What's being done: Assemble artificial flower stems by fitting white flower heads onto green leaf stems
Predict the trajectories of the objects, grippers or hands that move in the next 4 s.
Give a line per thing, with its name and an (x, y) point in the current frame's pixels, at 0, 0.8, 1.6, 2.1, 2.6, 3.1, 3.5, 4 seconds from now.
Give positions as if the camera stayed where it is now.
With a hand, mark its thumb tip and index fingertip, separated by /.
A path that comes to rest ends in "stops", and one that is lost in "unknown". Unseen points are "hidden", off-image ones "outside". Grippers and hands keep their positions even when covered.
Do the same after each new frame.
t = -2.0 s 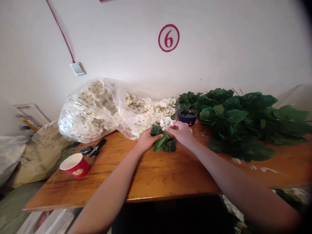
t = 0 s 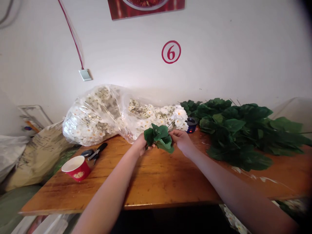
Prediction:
green leaf stem with white flowers: (162, 135) (164, 143) (163, 144) (164, 150) stops
white flower cluster: hidden hidden hidden hidden hidden hidden (150, 121) (157, 123)
left hand: (155, 133)/(156, 135) (164, 142)/(169, 136) (158, 143)/(160, 146) (164, 148)/(162, 149) (164, 148)/(165, 148) (163, 147)/(166, 146) stops
right hand: (168, 133)/(169, 139) (165, 138)/(168, 143) (167, 142)/(169, 146) (167, 151)/(173, 154) (163, 138)/(167, 145) (152, 122)/(151, 120) (153, 119)/(153, 121) (164, 115)/(167, 117)

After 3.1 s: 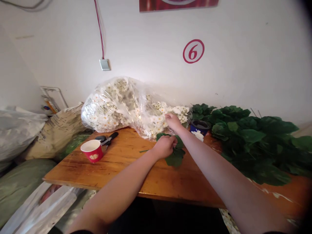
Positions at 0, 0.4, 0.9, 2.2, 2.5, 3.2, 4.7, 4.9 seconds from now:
white flower cluster: hidden (164, 117) (172, 120) (170, 131) (170, 114) (168, 108) (171, 132) (172, 132)
left hand: (173, 145)/(177, 144) (173, 146)/(177, 146) (174, 144)/(178, 145) (174, 135)/(175, 129) (174, 140)/(173, 133) (175, 144)/(175, 139) unknown
right hand: (165, 119)/(163, 117) (168, 115)/(167, 117) (180, 113)/(182, 116) (179, 125)/(180, 125) (179, 113)/(177, 113) (171, 103)/(172, 105) (177, 126)/(179, 132) (177, 126)/(179, 128)

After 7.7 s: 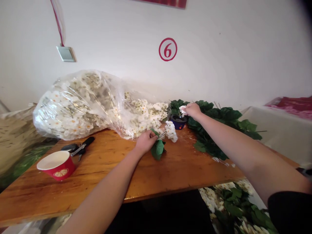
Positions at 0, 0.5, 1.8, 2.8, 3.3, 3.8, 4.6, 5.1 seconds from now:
green leaf stem with white flowers: (159, 142) (158, 144) (159, 145) (159, 145) (159, 146) (159, 146) (159, 148) (158, 149)
white flower cluster: (183, 110) (169, 124) (169, 128) (169, 129) (169, 129) (167, 128) (165, 134) (163, 136)
left hand: (157, 137)/(154, 139) (156, 138)/(154, 140) (159, 139)/(156, 141) (159, 139)/(156, 141) (159, 139)/(157, 141) (159, 140)/(158, 140) (160, 143)/(159, 143) (160, 144)/(158, 144)
right hand: (181, 109)/(185, 111) (170, 123)/(174, 125) (167, 128)/(170, 131) (168, 129)/(170, 131) (167, 129)/(170, 131) (166, 134)/(165, 132) (164, 140)/(164, 139) (164, 141)/(164, 141)

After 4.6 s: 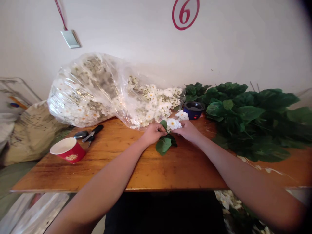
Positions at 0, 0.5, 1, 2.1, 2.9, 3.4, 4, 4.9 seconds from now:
white flower cluster: hidden hidden hidden hidden (165, 113) (163, 107) (156, 116) (161, 122)
left hand: (167, 134)/(166, 134) (166, 135)/(165, 135) (168, 135)/(166, 131) (167, 132)/(169, 132) (164, 135)/(165, 133) (162, 131)/(165, 130) (163, 123)/(164, 121) (160, 127)/(163, 126)
right hand: (172, 131)/(172, 130) (172, 132)/(172, 132) (173, 125)/(176, 127) (175, 132)/(179, 136) (169, 114)/(174, 117) (167, 107)/(167, 109) (161, 121)/(161, 120) (164, 127)/(159, 117)

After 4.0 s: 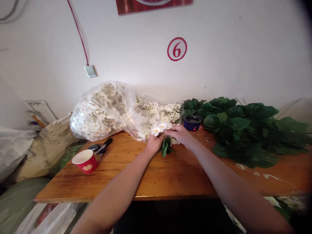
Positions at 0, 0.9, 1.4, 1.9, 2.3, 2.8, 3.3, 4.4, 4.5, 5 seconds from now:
white flower cluster: (160, 129) (165, 133) (177, 117) (195, 111) (193, 114) (194, 111) (181, 121) (178, 127) stops
left hand: (167, 134)/(167, 133) (164, 138)/(167, 137) (167, 137)/(166, 141) (168, 137)/(166, 141) (168, 137)/(167, 141) (168, 139)/(166, 140) (165, 137)/(163, 137) (167, 140)/(165, 141) (167, 140)/(165, 141) (169, 141)/(167, 142)
right hand: (165, 132)/(165, 132) (167, 138)/(163, 129) (181, 121)/(179, 116) (192, 112)/(194, 112) (190, 115)/(193, 116) (191, 111)/(194, 112) (180, 121)/(182, 123) (178, 127)/(179, 128) (178, 127)/(179, 128) (178, 129)/(180, 131)

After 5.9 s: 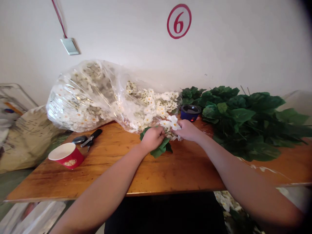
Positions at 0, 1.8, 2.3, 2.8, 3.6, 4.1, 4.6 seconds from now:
green leaf stem with white flowers: (163, 141) (143, 114) (141, 112) outside hidden hidden hidden
green leaf stem: hidden hidden hidden hidden (240, 113) (240, 113) (244, 100)
left hand: (166, 135)/(163, 138) (132, 109)/(131, 113) unknown
right hand: (171, 131)/(175, 131) (151, 152)/(152, 150) (154, 144)/(155, 148) (214, 107)/(205, 113) (195, 116)/(192, 114) (232, 122)/(237, 126) (263, 95)/(267, 106)

